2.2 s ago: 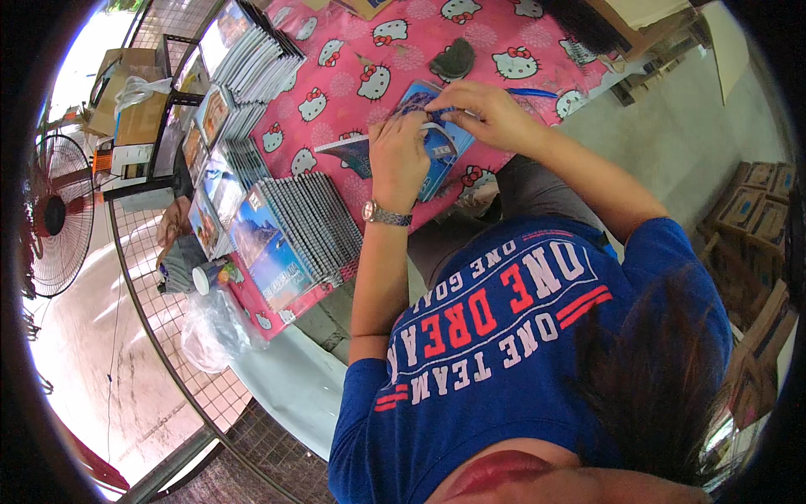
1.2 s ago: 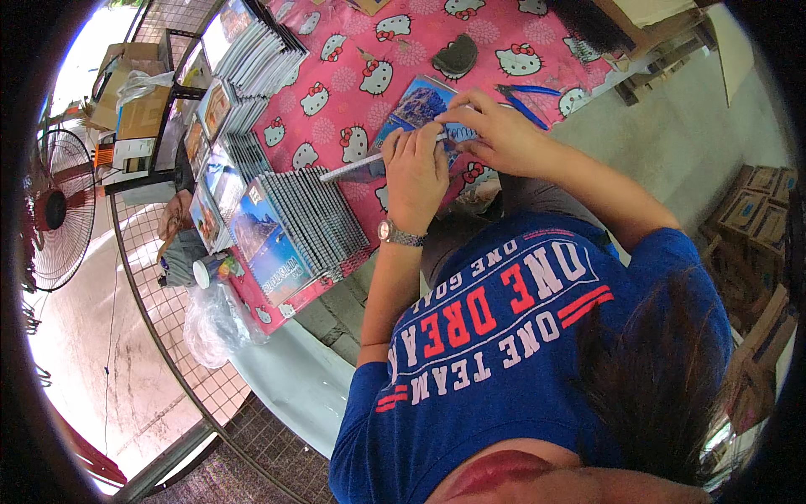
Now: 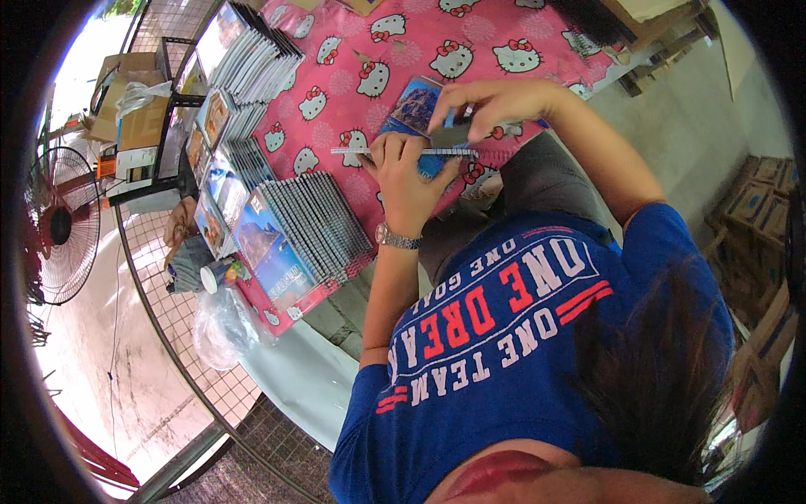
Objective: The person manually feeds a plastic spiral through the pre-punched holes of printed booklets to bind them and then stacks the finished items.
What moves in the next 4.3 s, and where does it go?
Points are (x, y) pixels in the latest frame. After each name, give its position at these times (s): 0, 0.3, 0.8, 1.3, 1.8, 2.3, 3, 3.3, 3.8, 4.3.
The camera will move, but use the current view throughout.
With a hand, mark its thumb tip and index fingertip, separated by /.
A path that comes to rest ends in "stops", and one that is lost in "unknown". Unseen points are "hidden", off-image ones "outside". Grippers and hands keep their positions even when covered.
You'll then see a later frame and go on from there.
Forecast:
blue seascape booklet: (405, 154) (403, 152) (406, 153) (411, 150) (415, 148) (430, 145) (413, 120) (405, 110) (415, 107) (337, 132)
dark green rubber pad: (450, 135) (442, 137) (436, 131) (430, 123) (408, 130) (386, 132) (469, 51) stops
blue-handled cutting pliers: (521, 101) (521, 101) (521, 101) (521, 101) (521, 101) (521, 101) (521, 101) (496, 123) (369, 198) (376, 204)
black plastic spiral coil: (476, 154) (466, 153) (453, 153) (445, 145) (434, 142) (432, 143) (397, 100) (386, 97) (395, 100) (344, 116)
left hand: (451, 162)/(427, 142) (451, 163)/(423, 139) (443, 163)/(413, 137) (437, 153)/(408, 139) (406, 150)/(389, 132) (398, 156)/(380, 143) (371, 145)/(364, 142) (371, 147)/(366, 144) (382, 158)/(374, 149) (312, 179)/(295, 170)
right hand: (473, 142)/(437, 131) (476, 145)/(435, 133) (460, 145)/(428, 126) (456, 140)/(412, 126) (444, 129)/(405, 127) (416, 128)/(388, 129) (475, 65)/(474, 28) (511, 125)/(510, 91) (422, 184)/(395, 150) (428, 177)/(397, 144)

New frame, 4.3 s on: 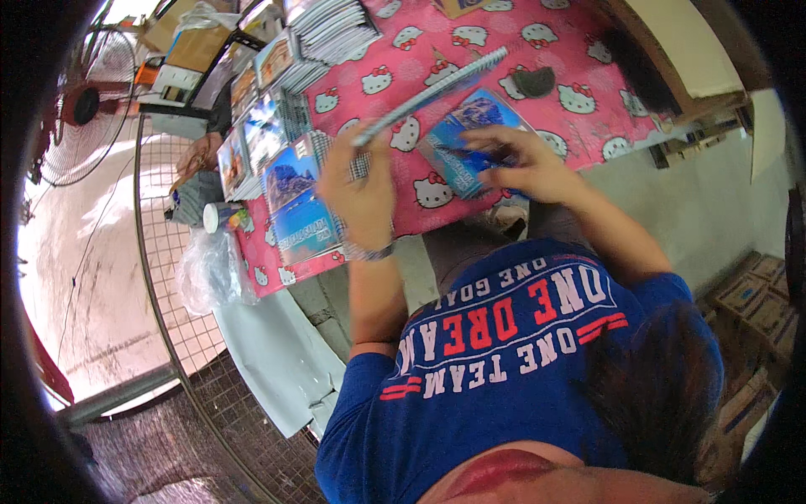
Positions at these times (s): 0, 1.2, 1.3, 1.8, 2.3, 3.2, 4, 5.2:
blue seascape booklet: (428, 101) (297, 202) stops
blue seascape booklet: (472, 141) (472, 141) (472, 141) (476, 134) (443, 122) (435, 121) (451, 121) (465, 132)
dark green rubber pad: (533, 82) (533, 82) (533, 82) (533, 82) (533, 82) (533, 82) (523, 79) (500, 128)
blue-handled cutting pliers: (494, 151) (584, 128) (584, 128) (584, 128) (584, 128) (584, 128) (584, 128) hidden
black plastic spiral coil: (431, 93) (324, 190) stops
black plastic spiral coil: hidden hidden hidden (568, 79) (516, 112) (507, 123) (498, 130) (507, 150)
left hand: (379, 139)/(368, 124) (317, 151)/(294, 130) (418, 125)/(410, 105) (436, 117)/(435, 101) (465, 129)/(465, 113) (485, 125)/(483, 115) (466, 130)/(462, 114) (488, 154)/(472, 125)
right hand: (483, 174)/(463, 136) (599, 62)/(604, 52) (594, 64)/(600, 57) (568, 84)/(561, 70) (513, 122)/(501, 106) (511, 128)/(503, 116) (512, 90)/(523, 67) (514, 144)/(488, 125)

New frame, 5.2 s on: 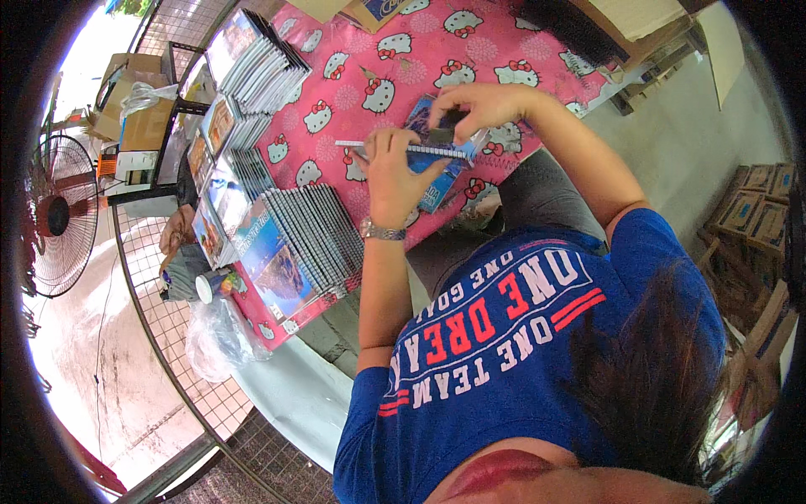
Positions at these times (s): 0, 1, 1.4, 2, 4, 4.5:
blue seascape booklet: (405, 151) (420, 145) (430, 145) (439, 146) (432, 119) (332, 144)
dark green rubber pad: (441, 135) (431, 126) (403, 123) (411, 114) (469, 71) (469, 71)
blue-handled cutting pliers: hidden hidden hidden hidden (408, 162) (475, 126)
black plastic spiral coil: (456, 154) (449, 145) (443, 140) (445, 135) (420, 102) (335, 132)
left hand: (440, 161)/(415, 138) (430, 151)/(409, 132) (392, 149)/(377, 131) (403, 143)/(387, 130) (391, 157)/(381, 146) (274, 192)/(256, 188)
right hand: (461, 146)/(431, 133) (447, 138)/(422, 132) (420, 133)/(398, 133) (415, 122)/(386, 125) (417, 177)/(407, 144) (468, 143)/(460, 113)

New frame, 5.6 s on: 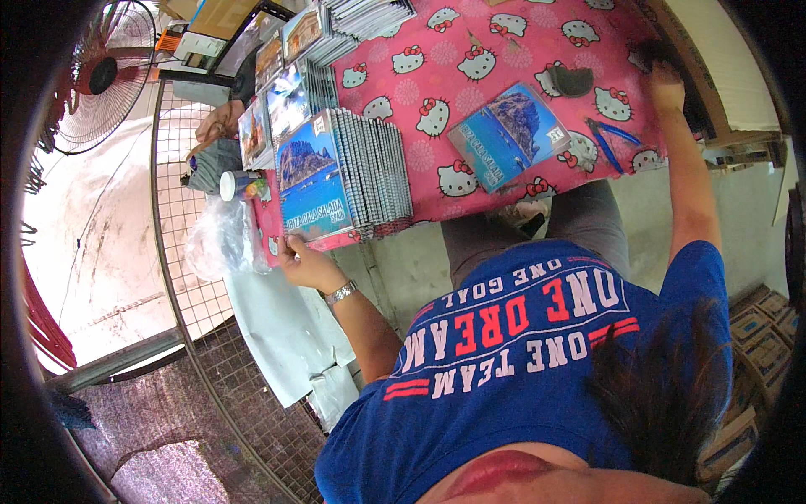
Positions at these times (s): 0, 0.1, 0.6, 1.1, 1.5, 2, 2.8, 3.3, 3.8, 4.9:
blue seascape booklet: (509, 136) (509, 136) (509, 136) (506, 134) (499, 118) (465, 124) (464, 119) (474, 126) (475, 134) (490, 136)
dark green rubber pad: (570, 81) (570, 81) (570, 81) (570, 81) (570, 81) (570, 81) (570, 81) (570, 81) (555, 76) (569, 136)
black plastic spiral coil: hidden hidden hidden (591, 113) (578, 104) (553, 114) (540, 116) (546, 127) (545, 151) (558, 163)
left hand: (290, 239)/(284, 235) (291, 237)/(285, 235) (527, 165)/(522, 146) (486, 109)/(484, 104) (472, 108)/(482, 86) (512, 124)/(515, 110) (510, 116)/(512, 101) (512, 136)/(514, 118) (527, 154)/(518, 136) (528, 161)/(519, 133)
right hand: (650, 71)/(654, 60) (652, 69)/(655, 57) (618, 44)/(622, 31) (589, 115)/(588, 105) (577, 116)/(570, 94) (560, 124)/(548, 108) (547, 125)/(540, 108) (549, 135)/(538, 115) (550, 80)/(564, 65) (591, 148)/(548, 128)

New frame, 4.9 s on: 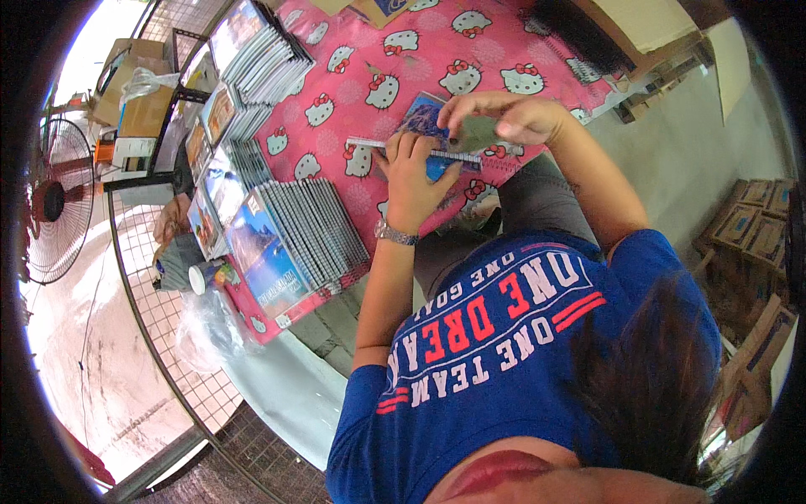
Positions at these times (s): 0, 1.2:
blue seascape booklet: (413, 155) (429, 155)
dark green rubber pad: (475, 132) (452, 137)
left hand: (456, 166)/(438, 143) (440, 164)/(423, 145)
right hand: (504, 134)/(456, 130) (470, 161)/(448, 141)

